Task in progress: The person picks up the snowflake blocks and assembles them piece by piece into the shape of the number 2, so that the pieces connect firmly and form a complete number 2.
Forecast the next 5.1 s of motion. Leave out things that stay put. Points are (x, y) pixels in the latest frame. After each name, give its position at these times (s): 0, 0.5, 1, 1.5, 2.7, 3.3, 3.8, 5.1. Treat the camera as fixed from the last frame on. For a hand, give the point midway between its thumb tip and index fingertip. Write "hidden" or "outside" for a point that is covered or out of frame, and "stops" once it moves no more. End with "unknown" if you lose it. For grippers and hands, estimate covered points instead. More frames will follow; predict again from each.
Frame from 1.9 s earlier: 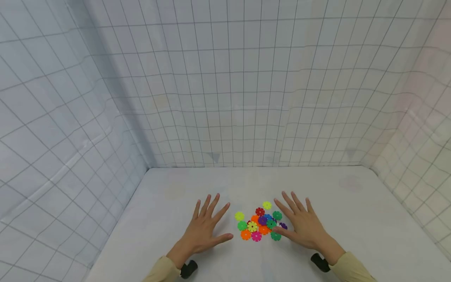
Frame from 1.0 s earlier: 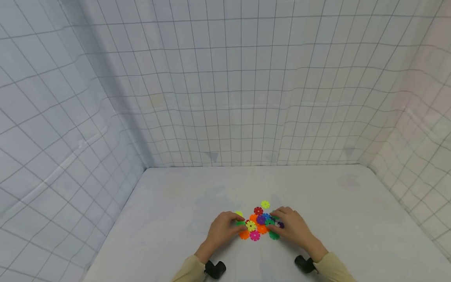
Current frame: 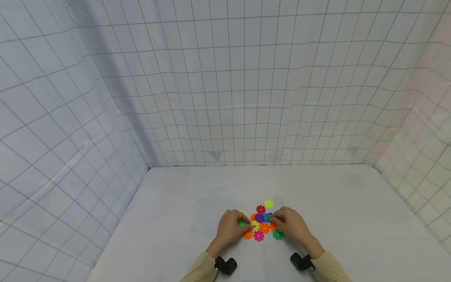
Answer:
yellow snowflake block: (255, 226) (247, 219) (247, 217) (251, 219) (252, 222) (251, 223) (246, 218) (239, 212)
dark green snowflake block: (271, 219) (264, 217) (259, 218) (260, 218) (259, 222) (257, 221) (252, 214) (244, 208)
left hand: (244, 226) (237, 217) (238, 215) (241, 219) (243, 221) (242, 222) (236, 215) (231, 209)
right hand: (263, 221) (257, 219) (253, 221) (255, 221) (255, 224) (253, 224) (265, 217) (267, 225)

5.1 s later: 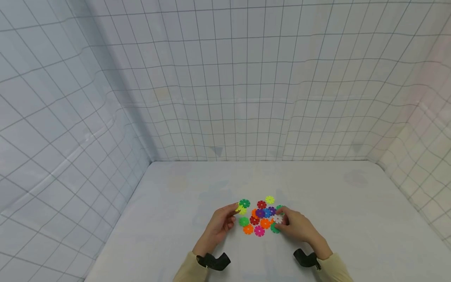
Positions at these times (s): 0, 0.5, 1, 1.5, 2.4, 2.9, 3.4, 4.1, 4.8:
yellow snowflake block: (240, 208) (238, 208) (238, 208) (243, 212) (248, 216) (248, 216) (245, 215) stops
dark green snowflake block: (245, 204) (243, 202) (243, 203) (250, 210) (255, 214) (255, 215) (252, 213) (249, 209) (249, 210)
white snowflake block: (278, 219) (278, 219) (273, 215) (267, 211) (263, 216) (263, 216) (260, 212) (257, 207) (256, 207)
dark green snowflake block: (276, 228) (276, 228) (276, 228) (276, 228) (276, 228) (276, 228) (276, 228) (274, 225) (272, 203)
left hand: (231, 205) (230, 205) (230, 206) (236, 208) (240, 213) (240, 213) (237, 214) (235, 210) (238, 210)
right hand: (268, 221) (268, 221) (273, 215) (262, 211) (258, 214) (258, 214) (259, 208) (270, 227) (265, 208)

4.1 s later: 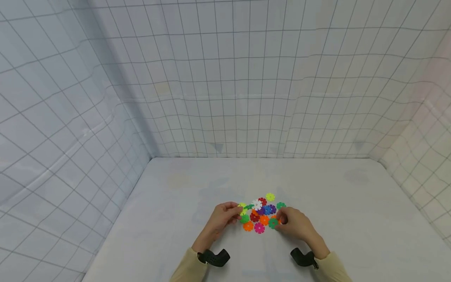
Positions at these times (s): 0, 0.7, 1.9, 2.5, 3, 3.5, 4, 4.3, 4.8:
yellow snowflake block: (242, 211) (244, 212) (235, 211) (235, 213) (236, 213) (236, 215) (235, 212) (231, 209) hidden
white snowflake block: (256, 204) (256, 205) (252, 206) (253, 208) (252, 210) (253, 211) (252, 209) (247, 205) (246, 205)
dark green snowflake block: (273, 223) (273, 201) (261, 209) (260, 210) (258, 212) (259, 214) (258, 211) (255, 207) (252, 205)
left hand: (235, 207) (238, 207) (238, 210) (240, 213) (239, 216) (240, 217) (238, 213) (235, 208) (234, 208)
right hand: (270, 225) (265, 206) (256, 214) (255, 216) (255, 218) (255, 218) (255, 216) (269, 210) (278, 223)

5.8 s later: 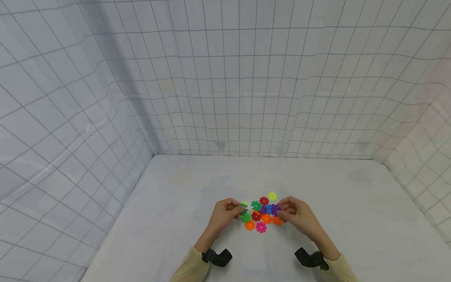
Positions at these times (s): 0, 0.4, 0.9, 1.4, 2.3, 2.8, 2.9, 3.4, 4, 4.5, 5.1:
purple snowflake block: (276, 210) (270, 210) (269, 210) (269, 211) (266, 213) (263, 215) (264, 215) (263, 217) (262, 217) (263, 215) (265, 211)
left hand: (237, 208) (238, 209) (240, 209) (240, 211) (245, 209) (245, 211) (245, 211) (245, 212) (245, 213) (244, 210) (244, 208)
right hand: (270, 210) (267, 209) (265, 210) (265, 211) (262, 212) (260, 213) (260, 213) (260, 214) (259, 215) (259, 212) (262, 210)

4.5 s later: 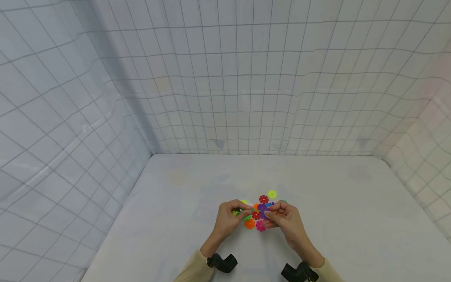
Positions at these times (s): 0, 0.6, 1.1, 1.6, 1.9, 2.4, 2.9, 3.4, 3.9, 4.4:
yellow snowflake block: (236, 212) (235, 211) (236, 212) (236, 213) (236, 212) (231, 207) (240, 195) (241, 192) (237, 191) (239, 189)
dark green snowflake block: hidden hidden hidden hidden hidden (240, 206) (249, 195) (249, 192) (245, 190) (247, 188)
white snowflake block: hidden (250, 203) hidden hidden hidden (249, 205) (257, 196) (257, 192) (254, 190) (256, 188)
dark green snowflake block: (256, 211) (258, 208) (258, 210) (258, 212) (257, 212) (254, 211) (263, 202) (263, 197) (260, 195) (262, 194)
purple snowflake block: (264, 215) (265, 210) (266, 213) (265, 216) (264, 215) (261, 217) (268, 208) (269, 205) (266, 202) (267, 201)
left hand: (245, 210) (245, 208) (247, 210) (247, 211) (247, 211) (242, 205) (229, 195) (247, 224) (244, 227) (244, 229)
right hand: (259, 212) (262, 209) (262, 211) (260, 213) (260, 213) (256, 213) (263, 208) (263, 202) stops

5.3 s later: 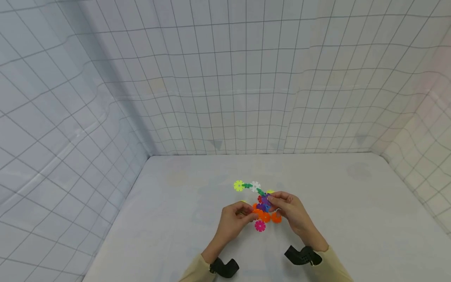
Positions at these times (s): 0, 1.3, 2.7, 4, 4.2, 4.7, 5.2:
yellow snowflake block: (239, 186) (237, 184) (242, 178) (247, 170) (246, 171) (241, 175) (238, 177)
dark green snowflake block: (247, 186) (246, 186) (250, 180) (256, 173) (254, 174) (250, 178) (247, 179)
white snowflake block: (255, 186) (254, 188) (258, 183) (263, 177) (262, 176) (257, 179) (255, 182)
dark green snowflake block: (261, 192) (257, 197) (262, 190) (268, 184) (266, 185) (262, 188) (258, 189)
purple snowflake block: (266, 200) (260, 205) (266, 198) (272, 192) (271, 192) (266, 195) (263, 197)
orange snowflake block: (258, 213) (260, 214) (263, 208) (271, 201) (269, 201) (264, 204) (261, 207)
light green snowflake block: hidden (245, 225) (240, 217) (254, 210) (261, 215) stops

